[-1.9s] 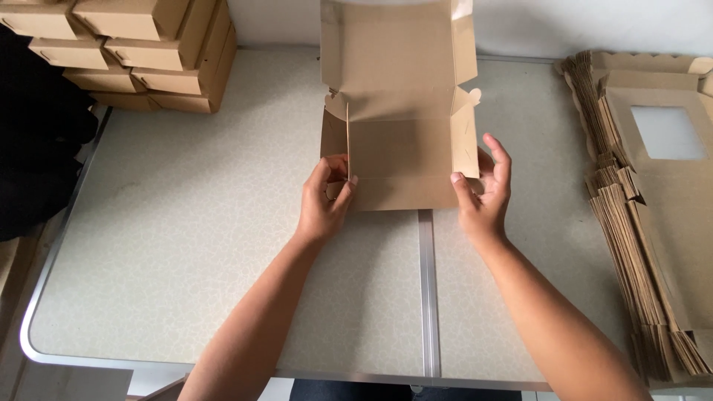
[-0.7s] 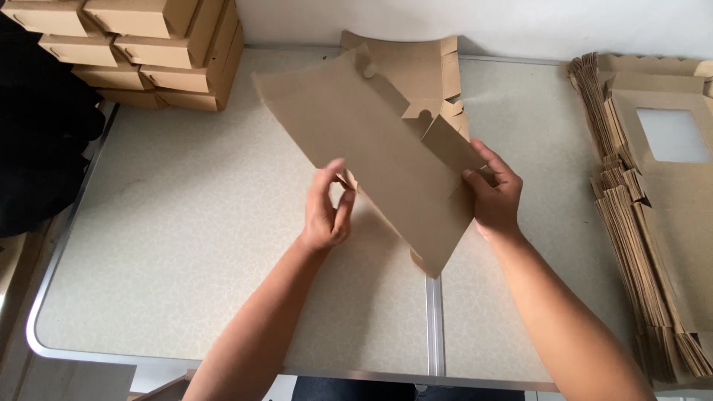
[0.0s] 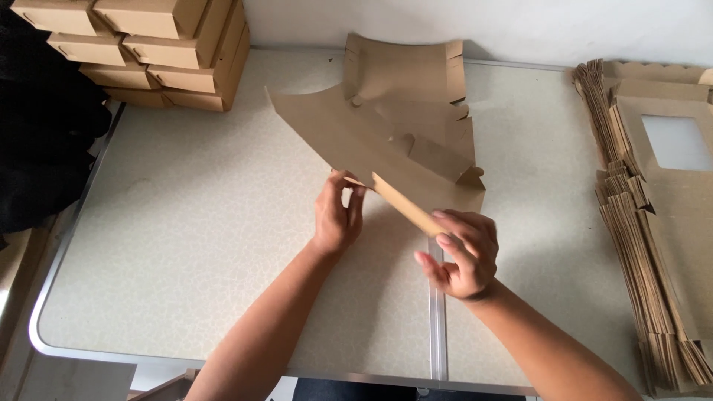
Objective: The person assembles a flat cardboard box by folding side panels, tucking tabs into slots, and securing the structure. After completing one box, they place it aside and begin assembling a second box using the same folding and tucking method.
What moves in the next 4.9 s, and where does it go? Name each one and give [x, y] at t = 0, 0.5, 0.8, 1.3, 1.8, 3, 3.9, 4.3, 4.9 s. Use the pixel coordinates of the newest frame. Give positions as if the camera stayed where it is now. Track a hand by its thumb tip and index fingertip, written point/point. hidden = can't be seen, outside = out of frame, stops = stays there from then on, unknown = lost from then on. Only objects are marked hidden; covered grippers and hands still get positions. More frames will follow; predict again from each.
brown cardboard folding box: [373, 150] [407, 142] [376, 123] [383, 136] [397, 147] [433, 157] [448, 161] [457, 156] [450, 167]
left hand: [363, 186]/[356, 180] [386, 207]/[374, 184] [388, 190]/[375, 182] [388, 195]/[388, 182] [391, 202]/[397, 189] [388, 213]/[397, 208] [412, 222]/[424, 182] [422, 220]/[430, 180] [402, 205]/[399, 202]
right hand: [416, 256]/[436, 235] [434, 246]/[418, 243] [434, 208]/[430, 196] [426, 202]/[428, 187] [428, 205]/[424, 199] [427, 206]/[422, 197] [441, 200]/[436, 199] [437, 199]/[438, 188] [432, 202]/[421, 188]

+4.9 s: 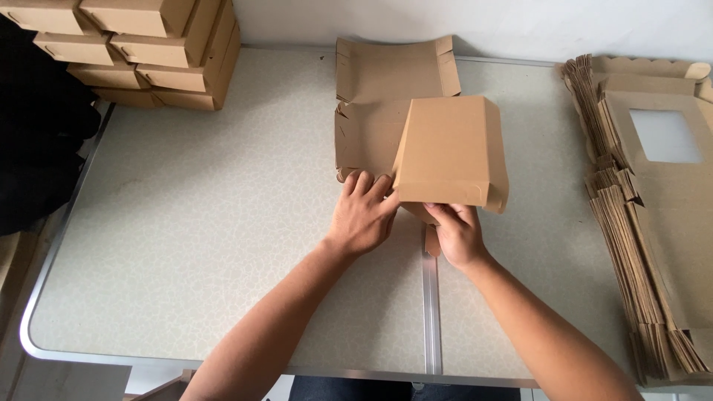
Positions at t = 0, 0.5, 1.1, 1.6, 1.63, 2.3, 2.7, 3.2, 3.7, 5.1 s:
brown cardboard folding box: [443, 162] [395, 142] [396, 155] [455, 133] [458, 138] [408, 148] [406, 147] [387, 146] [389, 152] [394, 141]
left hand: [396, 200]/[393, 198] [334, 174]/[348, 172] [313, 153]/[336, 156] [293, 164]/[291, 141] [305, 173]/[299, 145] [384, 199]/[388, 197] [384, 196]/[387, 205] [391, 198]/[390, 206] [391, 196]/[388, 207] [392, 201]/[393, 175]
right hand: [425, 197]/[415, 183] [517, 184]/[518, 168] [458, 231]/[453, 164] [447, 198]/[503, 169] [446, 197]/[505, 170] [414, 219]/[434, 232] [412, 210]/[409, 211] [407, 216]/[406, 217] [413, 218]/[403, 219] [423, 191]/[421, 177]

